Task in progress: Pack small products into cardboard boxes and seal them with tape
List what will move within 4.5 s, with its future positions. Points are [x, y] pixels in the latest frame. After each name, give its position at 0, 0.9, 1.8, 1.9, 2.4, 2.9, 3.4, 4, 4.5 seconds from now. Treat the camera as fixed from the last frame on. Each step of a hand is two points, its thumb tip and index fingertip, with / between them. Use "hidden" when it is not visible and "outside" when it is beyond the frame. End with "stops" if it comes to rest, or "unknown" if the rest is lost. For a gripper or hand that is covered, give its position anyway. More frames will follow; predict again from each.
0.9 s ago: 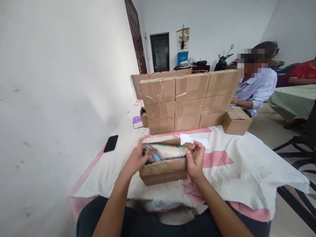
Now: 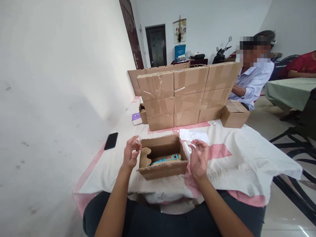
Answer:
cardboard box with tape scraps: [162, 160] [158, 162] [156, 162] [156, 162] [156, 162] stops
left hand: [136, 154]/[137, 138] [150, 150]/[151, 145] [142, 151]/[142, 147] [142, 153]/[144, 146] [143, 152]/[145, 147] [146, 158]/[146, 149] [148, 158]/[146, 146] [150, 160]/[148, 149] [148, 161]/[153, 148]
right hand: [198, 151]/[197, 144] [176, 155]/[171, 144] [176, 154]/[170, 152] stops

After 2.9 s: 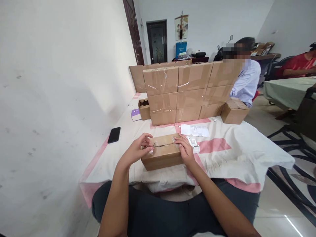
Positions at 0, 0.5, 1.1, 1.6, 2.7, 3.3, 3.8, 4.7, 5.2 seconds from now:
left hand: [153, 147]/[153, 139] [155, 148]/[152, 137] [157, 149]/[154, 139] [154, 151]/[158, 139] [156, 146]/[152, 134] [152, 139]/[153, 134] [154, 154]/[152, 141] [151, 146]/[152, 137] [151, 147]/[151, 137]
right hand: [180, 145]/[174, 143] [180, 145]/[174, 144] [180, 145]/[174, 144] [180, 144]/[174, 144] [180, 145]/[174, 144] [180, 145]/[174, 145] [180, 144]/[174, 145] [241, 179]/[241, 176] unknown

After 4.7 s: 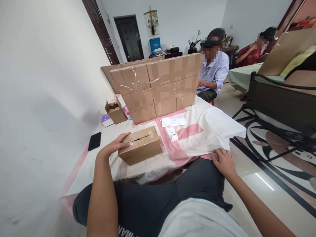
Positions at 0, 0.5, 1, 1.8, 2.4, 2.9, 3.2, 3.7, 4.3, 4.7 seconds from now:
white label sheet: [174, 122] [174, 122] [174, 122] [173, 121] [181, 109] [180, 112] [180, 114] [183, 123] [183, 126] [184, 127]
left hand: [131, 142]/[131, 134] [131, 143]/[130, 134] [130, 143]/[128, 135] [174, 145]/[177, 144] [186, 118]/[182, 110] [186, 115]/[184, 111] [186, 115]/[184, 113] [188, 117]/[186, 115] [189, 117]/[188, 117] [187, 120]/[187, 119]

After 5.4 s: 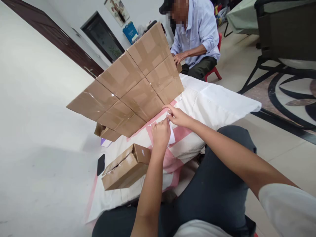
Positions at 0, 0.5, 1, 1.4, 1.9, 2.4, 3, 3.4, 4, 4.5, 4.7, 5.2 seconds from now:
white label sheet: [169, 132] [174, 132] [168, 132] [169, 130] [167, 130] [169, 133] [165, 127] [184, 124] stops
small white sticker label: hidden hidden hidden hidden hidden hidden hidden hidden hidden [158, 161] [159, 157] [162, 150]
left hand: [167, 122]/[168, 119] [169, 123]/[167, 119] [161, 121]/[159, 119] [163, 123]/[160, 120] [163, 125]/[161, 122] [157, 124]/[159, 122] [153, 124]/[154, 125] [158, 139]/[158, 138] [145, 155]/[138, 147] [136, 173]/[134, 159] [134, 173]/[134, 162] [131, 172]/[133, 163]
right hand: [169, 116]/[162, 109] [165, 116]/[165, 107] [165, 125]/[159, 115] [163, 123]/[160, 117] [165, 123]/[156, 115] [165, 124]/[155, 115] [169, 119]/[161, 108] [161, 126]/[164, 129] [161, 143]/[157, 140] [149, 161]/[140, 157] [147, 164]/[138, 159] [145, 162]/[142, 150]

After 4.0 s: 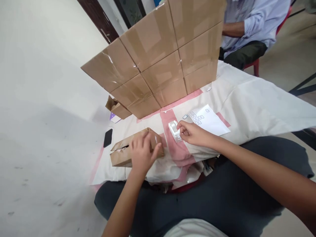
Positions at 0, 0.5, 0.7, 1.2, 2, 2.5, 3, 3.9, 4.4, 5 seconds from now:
cardboard box with tape scraps: [132, 149] [131, 149] [130, 148] [131, 146] [132, 148] [269, 46] [250, 55] [233, 64] stops
brown cardboard box with flaps: [118, 109] [118, 109] [118, 109] [118, 109] [118, 109] [118, 109] [118, 109] [114, 106] [118, 128] [140, 159]
purple tissue pack: [115, 118] [115, 118] [115, 118] [115, 118] [115, 118] [115, 118] [115, 118] [113, 117] [89, 138] [138, 162]
small white sticker label: hidden [167, 151] [169, 147] [173, 140] hidden hidden hidden hidden [236, 67] [236, 67]
left hand: [160, 144]/[154, 134] [148, 160]/[149, 146] [146, 160]/[148, 148] [143, 157]/[147, 149] [141, 162]/[144, 153] [134, 165]/[130, 163] [128, 146]/[127, 140] [110, 117]/[110, 121] [89, 143]/[86, 145] [128, 154]/[131, 150]
right hand: [181, 136]/[177, 132] [162, 151]/[154, 144] [160, 153]/[151, 145] [156, 150]/[155, 136] [151, 175]/[151, 137] [246, 87]/outside unknown

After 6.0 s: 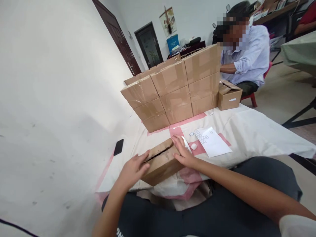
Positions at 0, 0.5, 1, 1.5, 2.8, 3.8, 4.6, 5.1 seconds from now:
brown cardboard box with flaps: [161, 162] [155, 153] [151, 154] stops
small white block: [194, 146] [194, 146] [194, 146] [194, 146] [194, 146] [194, 146] [203, 129] [208, 120]
left hand: [149, 163]/[152, 152] [158, 160]/[155, 148] [162, 165]/[166, 159] [193, 152]/[179, 135] [191, 150]/[180, 135] [187, 153]/[185, 141] [179, 147]/[183, 150] [186, 149]/[187, 153]
right hand: [172, 154]/[168, 139] [182, 132]/[184, 137] [183, 138]/[184, 139] [185, 145]/[186, 139] [186, 154]/[191, 159] [188, 149]/[193, 155] [195, 144]/[194, 134] [208, 125]/[205, 119]

